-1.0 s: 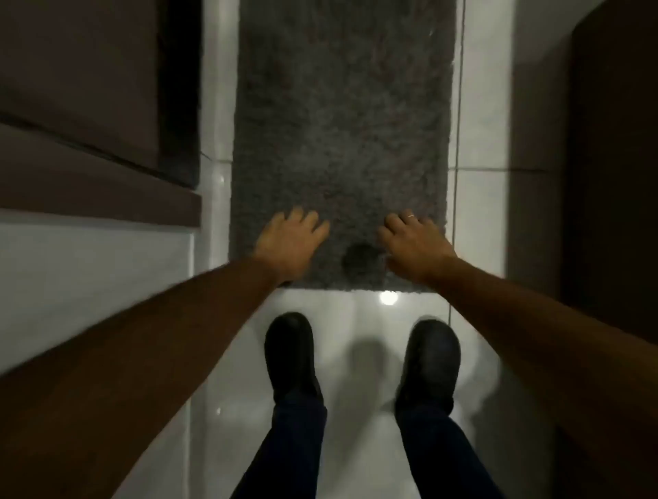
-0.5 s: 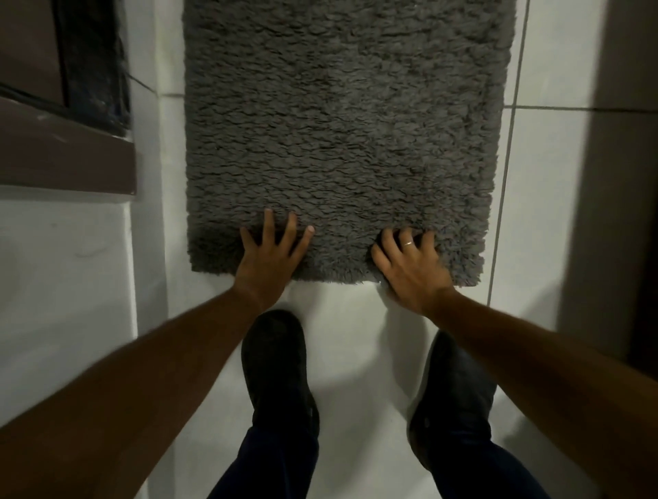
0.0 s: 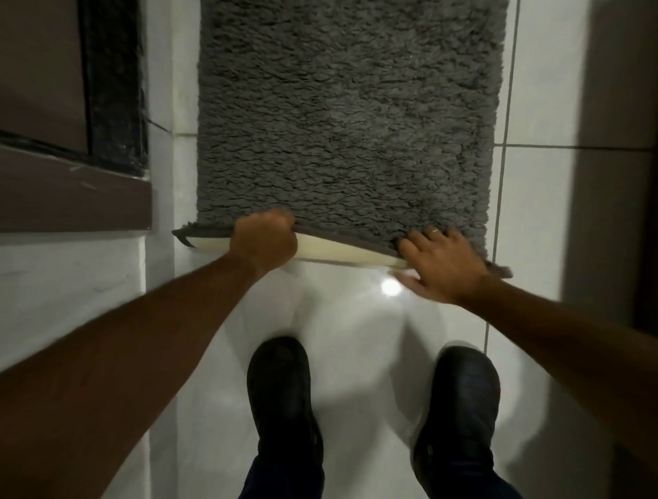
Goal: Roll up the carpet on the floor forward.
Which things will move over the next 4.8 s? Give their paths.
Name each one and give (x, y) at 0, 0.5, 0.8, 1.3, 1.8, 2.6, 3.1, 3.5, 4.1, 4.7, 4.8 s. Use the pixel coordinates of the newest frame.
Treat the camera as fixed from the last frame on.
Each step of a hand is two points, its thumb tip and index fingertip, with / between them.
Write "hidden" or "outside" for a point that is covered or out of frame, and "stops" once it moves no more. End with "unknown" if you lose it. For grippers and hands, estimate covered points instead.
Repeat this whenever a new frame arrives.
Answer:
gray shaggy carpet with cream backing: (347, 123) (348, 114) (348, 112) (358, 124) (357, 138) (359, 133) (361, 118) (358, 157) (358, 156) (364, 200) (365, 196)
left hand: (283, 231)/(282, 226) (276, 251)/(287, 210) (273, 237)/(289, 196) (294, 278)/(300, 254) (311, 283)/(299, 226) (281, 249)/(277, 223) (276, 255)/(282, 198) (282, 288)/(286, 243) (301, 286)/(281, 224) (289, 279)/(290, 234) (289, 258)/(290, 209)
right hand: (394, 270)/(407, 251) (392, 255)/(403, 218) (411, 251)/(412, 217) (420, 280)/(412, 259) (401, 282)/(416, 226) (422, 256)/(432, 221) (427, 262)/(439, 207) (430, 283)/(432, 236) (415, 281)/(432, 218) (419, 292)/(421, 242) (420, 275)/(430, 225)

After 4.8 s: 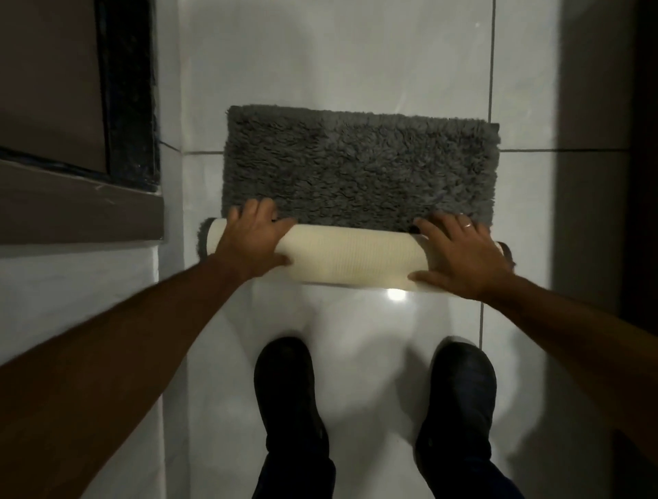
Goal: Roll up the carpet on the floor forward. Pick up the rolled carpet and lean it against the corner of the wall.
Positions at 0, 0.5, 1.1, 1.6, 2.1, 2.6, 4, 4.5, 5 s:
gray shaggy carpet with cream backing: (358, 203) (360, 196) (360, 229) (362, 212) (360, 202) (358, 213) hidden hidden outside
left hand: (290, 262)/(290, 217) (281, 256)/(285, 212) (286, 250)/(286, 214) (323, 236)/(312, 174) (323, 229)/(320, 183) (321, 247)/(320, 204) unknown
right hand: (412, 273)/(420, 227) (413, 270)/(420, 220) (415, 282)/(426, 228) (397, 253)/(415, 199) (344, 202)/(355, 155) (329, 222)/(340, 182) unknown

